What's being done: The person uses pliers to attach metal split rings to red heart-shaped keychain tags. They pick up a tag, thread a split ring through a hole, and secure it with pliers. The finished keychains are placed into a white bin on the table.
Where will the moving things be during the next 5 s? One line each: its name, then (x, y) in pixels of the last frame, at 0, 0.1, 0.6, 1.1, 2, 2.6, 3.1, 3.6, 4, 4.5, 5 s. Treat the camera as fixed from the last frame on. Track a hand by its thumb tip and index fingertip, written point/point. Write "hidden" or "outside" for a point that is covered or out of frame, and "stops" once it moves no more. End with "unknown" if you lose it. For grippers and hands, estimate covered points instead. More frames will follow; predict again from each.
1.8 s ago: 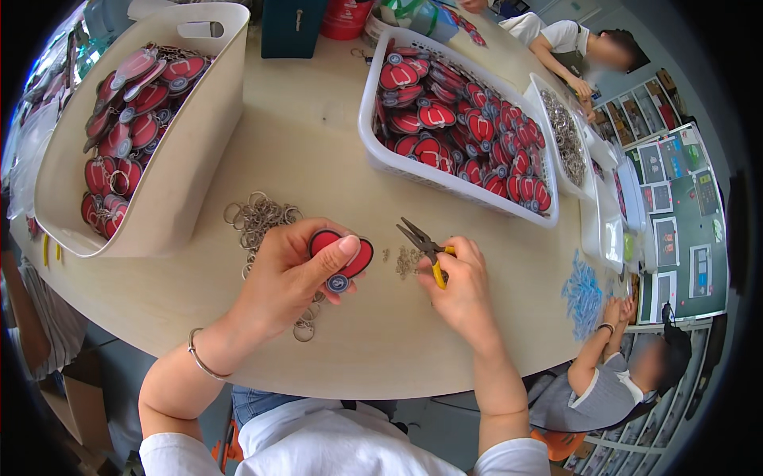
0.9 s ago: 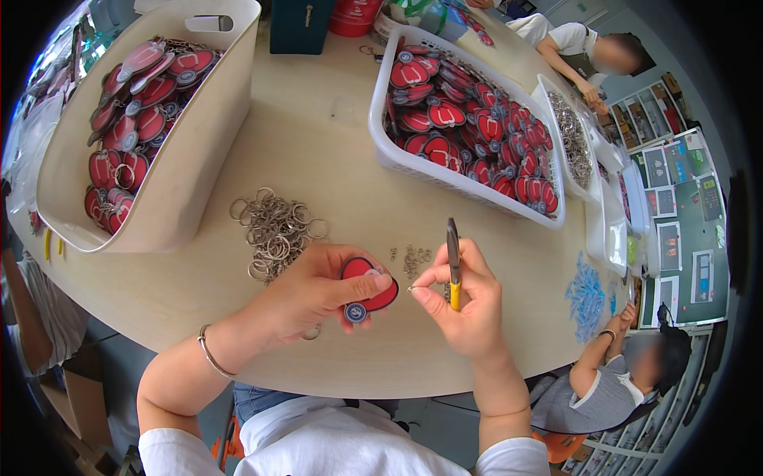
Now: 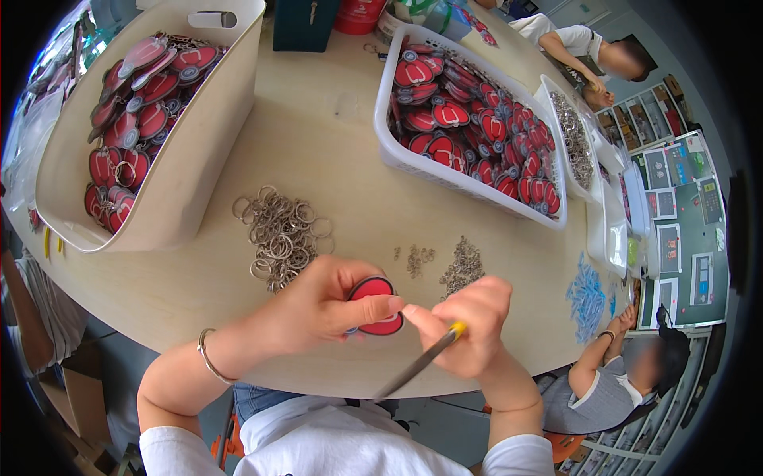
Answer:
yellow-handled pliers: (434, 352) (478, 318) (453, 290) (465, 296) (396, 232) (515, 254) (523, 245) (516, 284) (455, 339) (450, 345) (446, 353)
red heart-shaped tag: (376, 306) (384, 311) (390, 314) (386, 311) (331, 243) (384, 296) (388, 302) (384, 311) (380, 336) (379, 337) (374, 328)
metal split ring with chain: hidden hidden hidden hidden hidden (431, 293) (434, 291) (401, 307) (397, 341) (398, 347) hidden
small metal jump ring: (408, 303) (407, 305) (405, 308) (401, 302) (359, 224) (402, 291) (402, 291) hidden hidden hidden hidden
left hand: (400, 316)/(389, 309) (398, 324)/(391, 304) (373, 317)/(390, 297) (366, 311)/(382, 290) (346, 242)/(347, 226) (373, 290)/(384, 278) (375, 301)/(388, 281) (375, 299)/(388, 291) (368, 326)/(393, 323) (368, 328)/(391, 330) (364, 331)/(383, 331)
right hand: (414, 311)/(417, 309) (418, 313)/(428, 303) (406, 312)/(421, 302) (403, 305)/(416, 295) (380, 277)/(394, 263) (431, 295)/(467, 266) (431, 293)/(469, 266) (437, 326)/(473, 298) (428, 367)/(468, 351) (428, 369)/(465, 356) (428, 370)/(470, 369)

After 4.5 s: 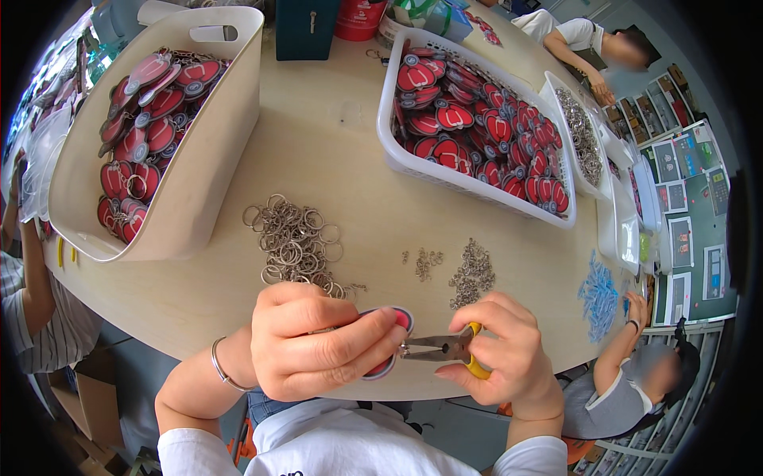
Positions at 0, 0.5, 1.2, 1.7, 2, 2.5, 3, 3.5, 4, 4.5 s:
yellow-handled pliers: (458, 347) (454, 356) (442, 348) (445, 348) (446, 351) (448, 352) (449, 344) (450, 346) (440, 343) (470, 108)
red heart-shaped tag: (385, 340) (379, 332) (372, 321) (376, 321) (376, 322) (379, 325) (384, 329) (377, 357) (379, 349) (115, 39)
left hand: (375, 332)/(395, 334) (370, 335)/(387, 335) (361, 324)/(385, 327) (363, 329)/(386, 330) (361, 328)/(389, 332) (360, 331)/(392, 333) (366, 336)/(390, 325) (389, 350)/(400, 341) (384, 344)/(393, 334) (127, 31)/(126, 26)
right hand: (435, 372)/(473, 358) (436, 373)/(478, 372) (413, 357)/(441, 357) (422, 357)/(457, 361) (421, 361)/(462, 365) (424, 373)/(465, 369) (420, 363)/(454, 354) (434, 356)/(458, 342) (429, 354)/(461, 347) (469, 135)/(478, 126)

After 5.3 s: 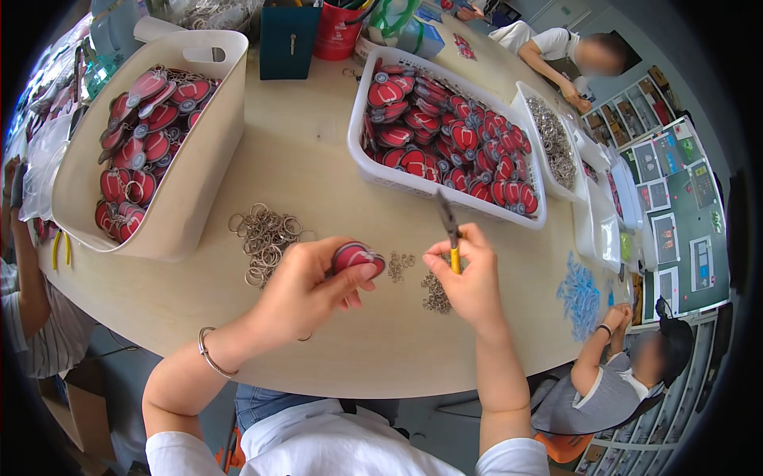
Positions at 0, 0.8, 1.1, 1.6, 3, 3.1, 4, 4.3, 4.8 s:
yellow-handled pliers: (452, 234) (436, 252) (406, 246) (413, 247) (332, 289) (339, 286) (455, 232) stops
red heart-shaped tag: (356, 261) (353, 275) (353, 287) (362, 294) (268, 221) (280, 228) (362, 293) stops
small metal jump ring: hidden (405, 286) (379, 285) (373, 282) (292, 199) (302, 207) (374, 280) stops
left hand: (377, 272)/(374, 268) (369, 286)/(369, 283) (367, 299)/(367, 291) (356, 295)/(364, 279) (286, 217)/(285, 202) (294, 224)/(295, 208) (347, 292)/(357, 275) stops
right hand: (422, 263)/(429, 256) (403, 288)/(411, 282) (381, 288)/(389, 281) (376, 284)/(384, 278) (333, 315)/(344, 305) (341, 309)/(351, 300) (385, 297)/(400, 284) (384, 303)/(399, 289) (388, 302)/(405, 289)

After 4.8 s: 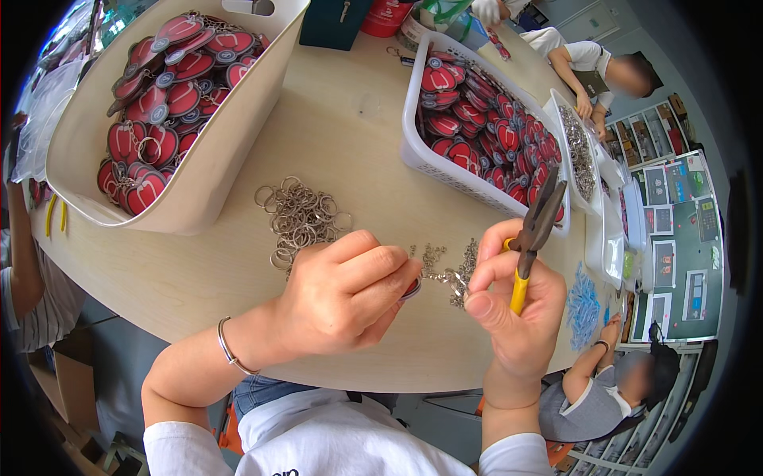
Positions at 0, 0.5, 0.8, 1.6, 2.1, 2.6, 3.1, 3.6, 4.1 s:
yellow-handled pliers: (531, 243) (533, 243) (526, 267) (453, 327) (450, 334) (456, 334) (442, 336) (493, 130) (539, 148)
red heart-shaped tag: (410, 288) (412, 290) (404, 291) (401, 318) (399, 322) (395, 324) (398, 323) (187, 7) hidden
metal split ring with chain: (455, 280) (457, 279) (446, 292) (418, 321) (418, 319) (418, 317) (329, 196) (220, 37) hidden
left hand: (390, 285)/(412, 265) (388, 289)/(410, 268) (381, 282)/(411, 263) (387, 308)/(416, 300) (380, 312)/(415, 303) (377, 314)/(417, 300) (374, 317)/(416, 302) (205, 4)/outside (310, 57)/(300, 39)
right hand: (456, 303)/(468, 289) (457, 303)/(469, 289) (456, 319)/(470, 304) (437, 340)/(468, 335) (438, 344)/(466, 345) (423, 374)/(432, 362) (421, 362)/(448, 353) (467, 165)/(483, 157) (487, 164)/(502, 163)

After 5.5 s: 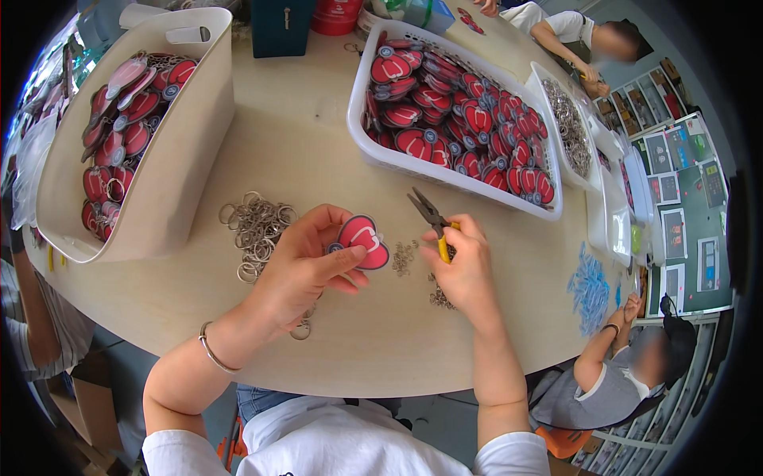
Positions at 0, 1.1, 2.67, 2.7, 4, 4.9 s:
yellow-handled pliers: (436, 224) (450, 217) (448, 276) (449, 277) (442, 272) (455, 278)
red heart-shaped tag: (361, 243) (363, 247) (380, 295) (380, 294) (378, 303) (375, 310)
small metal jump ring: hidden hidden (401, 280) (401, 280) (396, 301) (391, 301)
left hand: (369, 247)/(360, 230) (374, 252)/(365, 236) (382, 270)/(394, 286) (381, 270)/(394, 285) (366, 305)/(382, 293) (356, 313)/(374, 289)
right hand: (422, 253)/(429, 242) (433, 244)/(442, 235) (403, 284)/(414, 274) (403, 284)/(415, 274) (393, 307)/(407, 294) (387, 302)/(393, 296)

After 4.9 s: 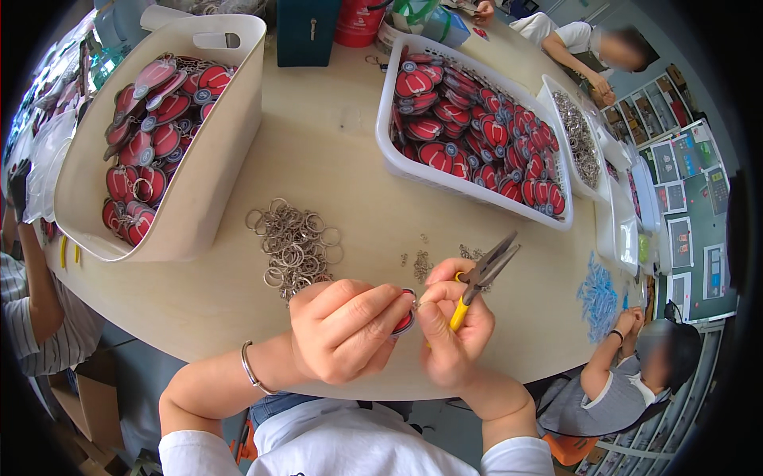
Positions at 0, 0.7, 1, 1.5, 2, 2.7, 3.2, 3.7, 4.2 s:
yellow-handled pliers: (476, 283) (332, 197) (361, 188) (446, 219) (449, 215) (459, 216) (456, 294) (432, 340) (431, 347)
red heart-shaped tag: (402, 313) (258, 219) (281, 236) (341, 282) (347, 290) (349, 292) (347, 315) (344, 333) (344, 334)
metal split ring with chain: hidden hidden (335, 242) (380, 270) (380, 269) (386, 272) (363, 309) (366, 343) (365, 350)
small metal jump ring: (416, 305) (281, 201) (306, 216) (363, 269) (365, 276) (369, 281) hidden hidden hidden
left hand: (382, 316)/(402, 293) (280, 211)/(273, 203) (303, 230)/(295, 219) (351, 277)/(349, 269) (354, 288)/(353, 275) (356, 290)/(353, 277) (327, 310)/(349, 298) (329, 331)/(355, 327) (335, 336)/(347, 330)
right hand: (412, 305)/(418, 300) (329, 233)/(337, 224) (345, 226)/(351, 218) (391, 274)/(405, 263) (391, 277)/(407, 265) (396, 279)/(412, 267) (406, 336)/(444, 314) (417, 364)/(455, 348) (419, 365)/(454, 358)

